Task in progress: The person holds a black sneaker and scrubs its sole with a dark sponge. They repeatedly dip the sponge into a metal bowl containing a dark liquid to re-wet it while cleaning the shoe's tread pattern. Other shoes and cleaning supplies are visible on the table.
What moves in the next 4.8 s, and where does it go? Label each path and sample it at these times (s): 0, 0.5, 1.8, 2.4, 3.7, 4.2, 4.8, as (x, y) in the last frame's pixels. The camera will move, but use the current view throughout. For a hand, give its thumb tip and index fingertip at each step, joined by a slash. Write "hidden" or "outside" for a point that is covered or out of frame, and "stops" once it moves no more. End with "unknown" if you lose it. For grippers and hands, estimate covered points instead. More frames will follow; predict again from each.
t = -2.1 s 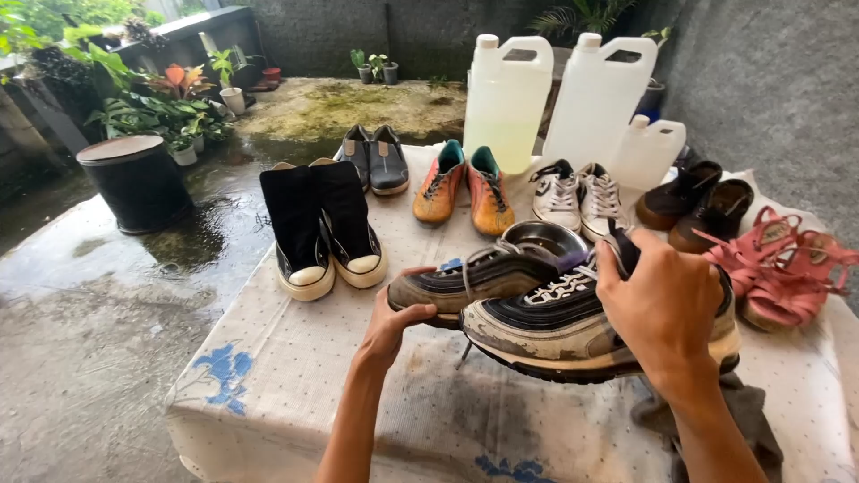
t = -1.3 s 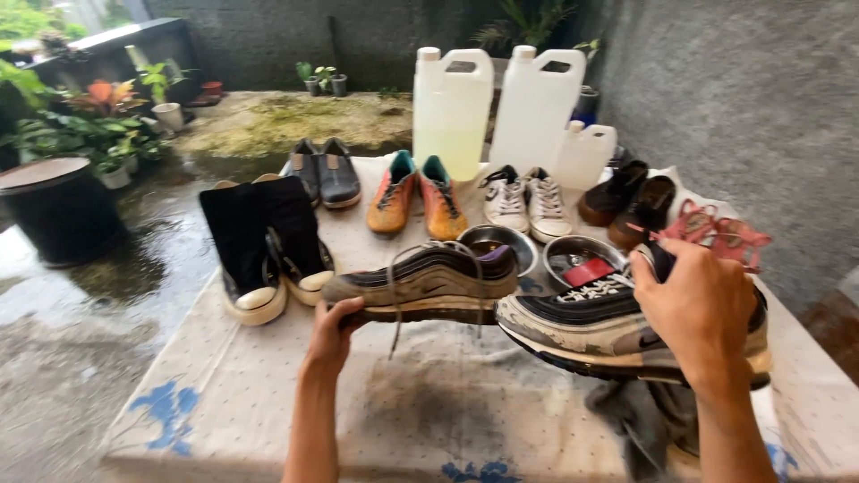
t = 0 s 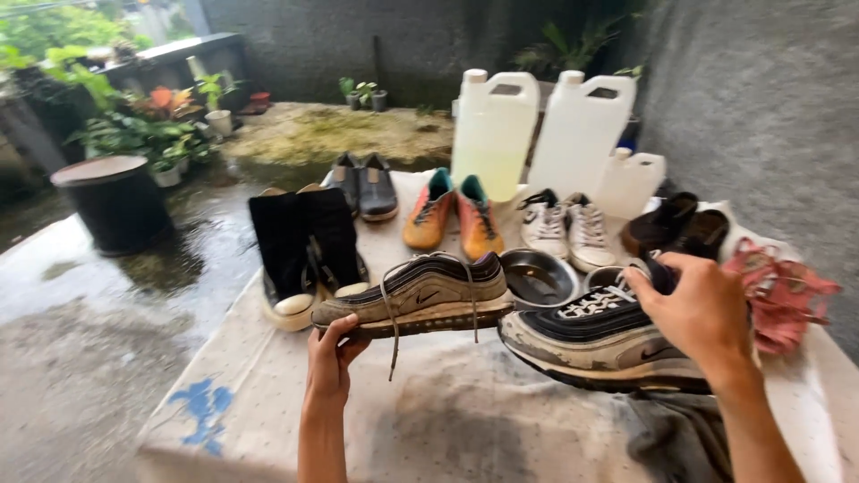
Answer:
black and grey sneaker with purple lining: (611, 335) (467, 334) (441, 292) (441, 292) (416, 290) (421, 291) (427, 289)
dirty black and grey sneaker with loose laces: (416, 295) (272, 317) (522, 314) (582, 336) (617, 363) (609, 370) (605, 372)
left hand: (352, 317)/(353, 309) (185, 386)/(177, 376) (436, 296)/(438, 304) (453, 311)/(507, 302) (424, 338)/(371, 297) (413, 319)/(379, 292) (415, 316)/(382, 284)
right hand: (626, 273)/(656, 258) (489, 288)/(488, 267) (607, 326)/(633, 288) (659, 387)/(611, 382) (655, 425)/(591, 403) (646, 443)/(611, 432) (658, 429)/(592, 416)

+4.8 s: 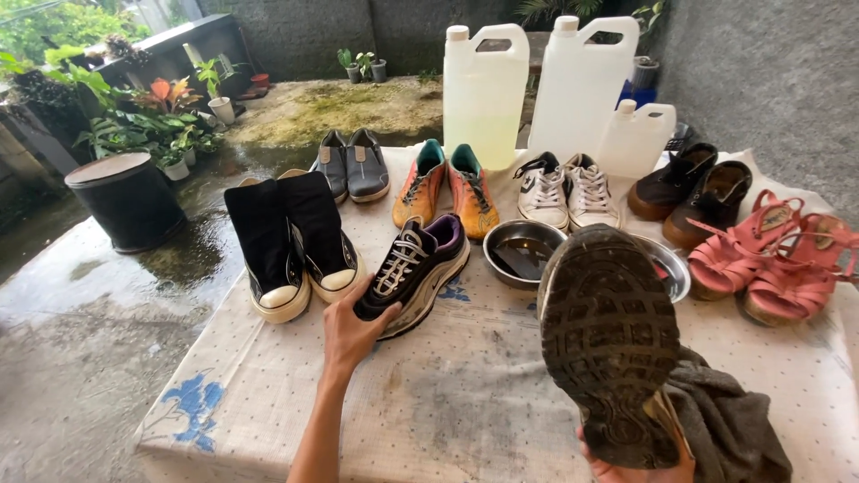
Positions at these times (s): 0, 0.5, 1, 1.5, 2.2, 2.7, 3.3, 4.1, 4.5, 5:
dirty black and grey sneaker with loose laces: (611, 349) (543, 385) (526, 382) (530, 371) (526, 374) (525, 374) (518, 362) (519, 369) stops
left hand: (402, 303)/(369, 271) (410, 374)/(421, 297) (452, 369)/(429, 342) (456, 381)/(418, 335) (457, 376)/(425, 338) (456, 376)/(417, 338) (459, 377)/(412, 339) (459, 374)/(416, 333) stops
right hand: (669, 407)/(598, 395) (638, 422)/(636, 372) (599, 415)/(609, 353) (612, 393)/(626, 352) (605, 395)/(608, 352) (605, 396)/(618, 356) (523, 386)/(534, 367) (613, 370)/(613, 358) (651, 334)/(634, 342) (627, 349)/(590, 335)

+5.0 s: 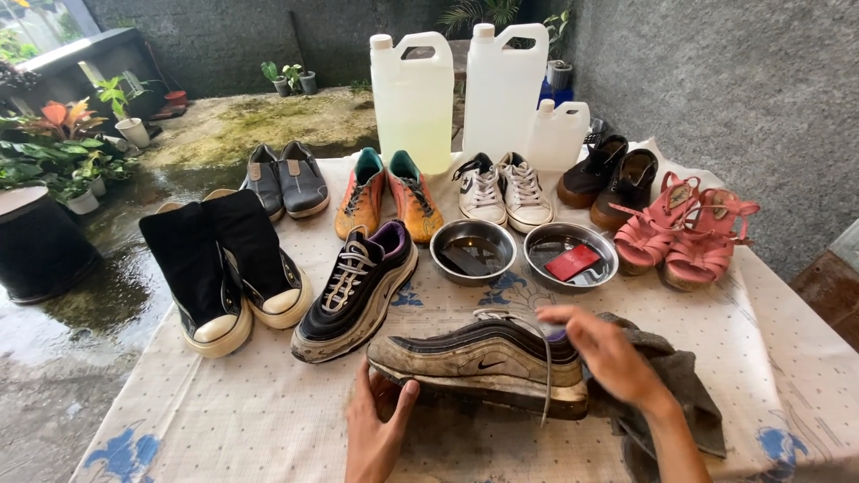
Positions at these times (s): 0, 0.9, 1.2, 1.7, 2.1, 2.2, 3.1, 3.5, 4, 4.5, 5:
dirty black and grey sneaker with loose laces: (479, 365) (483, 329) (465, 323) (428, 333) (456, 350) (460, 353) (485, 383) (487, 382) (486, 356) (486, 348) (486, 348)
dark scrubbing sponge: (467, 258) (467, 258) (467, 258) (467, 258) (467, 258) (467, 258) (467, 258) (467, 258) (453, 233) (455, 218) (455, 218)
left hand: (414, 379)/(374, 346) (447, 337)/(397, 259) (421, 317)/(387, 252) (372, 315)/(381, 283) (408, 321)/(406, 277) (413, 321)/(408, 278) (450, 342)/(445, 302) (456, 341)/(463, 302) stops
right hand: (570, 328)/(537, 321) (540, 334)/(497, 353) (532, 353)/(497, 361) (516, 382)/(509, 368) (494, 408)/(478, 395) (501, 406)/(483, 396) (531, 379)/(514, 377) (505, 284)/(506, 277) (456, 270)/(472, 261) (462, 244)/(465, 233) (466, 250)/(459, 228)

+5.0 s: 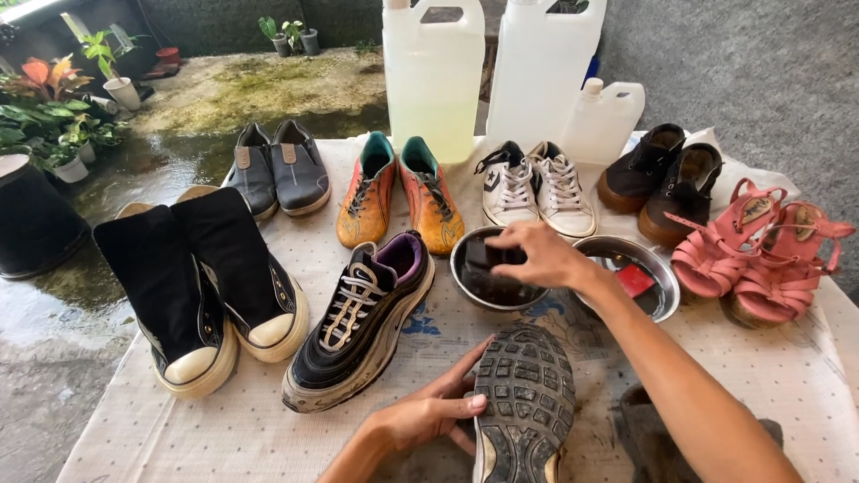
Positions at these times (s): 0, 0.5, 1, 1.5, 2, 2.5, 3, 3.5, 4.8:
dark scrubbing sponge: (491, 254) (501, 252) (497, 260) (501, 251) (504, 260) (514, 218) (528, 205) (540, 193) (522, 245)
right hand: (493, 272)/(484, 242) (510, 271)/(487, 245) (514, 272)/(493, 244) (512, 267)/(492, 237) (518, 275)/(492, 247) (521, 238)/(502, 202) (527, 227)/(521, 184) (534, 215)/(526, 179) (530, 259)/(507, 225)

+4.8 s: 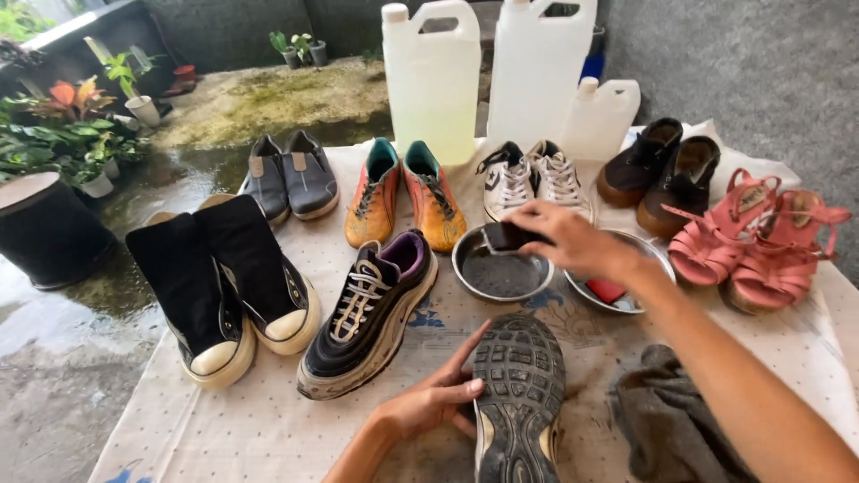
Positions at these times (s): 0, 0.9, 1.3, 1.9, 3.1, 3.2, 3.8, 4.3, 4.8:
dark scrubbing sponge: (510, 236) (591, 262) (598, 247) (596, 257) (636, 204) (638, 216) (636, 241) (631, 243) (656, 225)
right hand: (526, 252)/(503, 220) (615, 265)/(577, 247) (614, 258)/(586, 231) (608, 270)/(581, 244) (634, 229)/(640, 183) (637, 232)/(645, 194) (637, 255)/(645, 221) (638, 256)/(644, 224) (660, 237)/(670, 208)

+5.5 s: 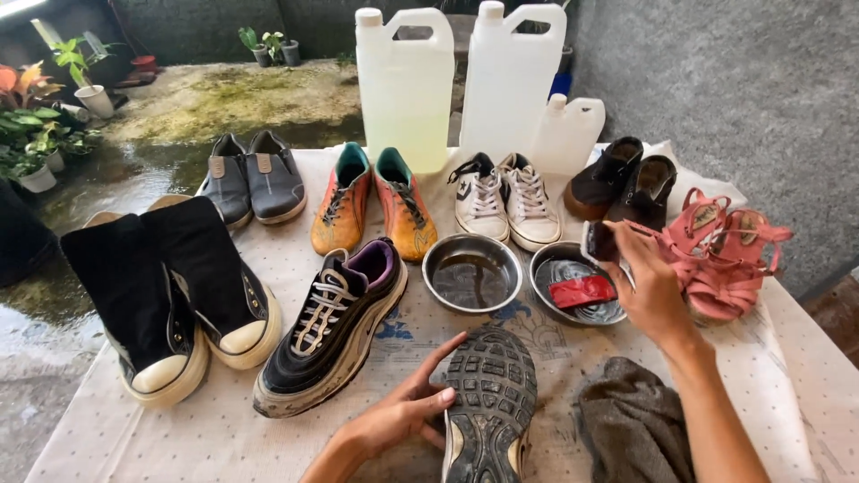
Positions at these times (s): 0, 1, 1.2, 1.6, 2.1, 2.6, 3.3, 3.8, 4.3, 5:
dirty black and grey sneaker with loose laces: (489, 413) (485, 421) (486, 428) (485, 434) (490, 428) (498, 433) (488, 436) (476, 449) (468, 449) (465, 452)
dark scrubbing sponge: (600, 241) (575, 271) (575, 258) (585, 267) (591, 271) (589, 270) (585, 283) (596, 285) (588, 284) (590, 294)
left hand: (456, 391)/(466, 335) (453, 395)/(464, 334) (453, 398)/(465, 333) (456, 409)/(465, 341) (459, 407)/(463, 339) (476, 387)/(493, 349) outside/(423, 440) outside/(392, 406) outside/(387, 442) outside/(390, 453)
right hand: (607, 264)/(614, 224) (617, 278)/(545, 257) (584, 259)/(555, 250) (594, 279)/(575, 258) (612, 284)/(589, 268) (603, 281)/(576, 264) (615, 297)/(577, 270) (626, 296)/(586, 269) (629, 302)/(574, 273) (582, 321)/(570, 291)

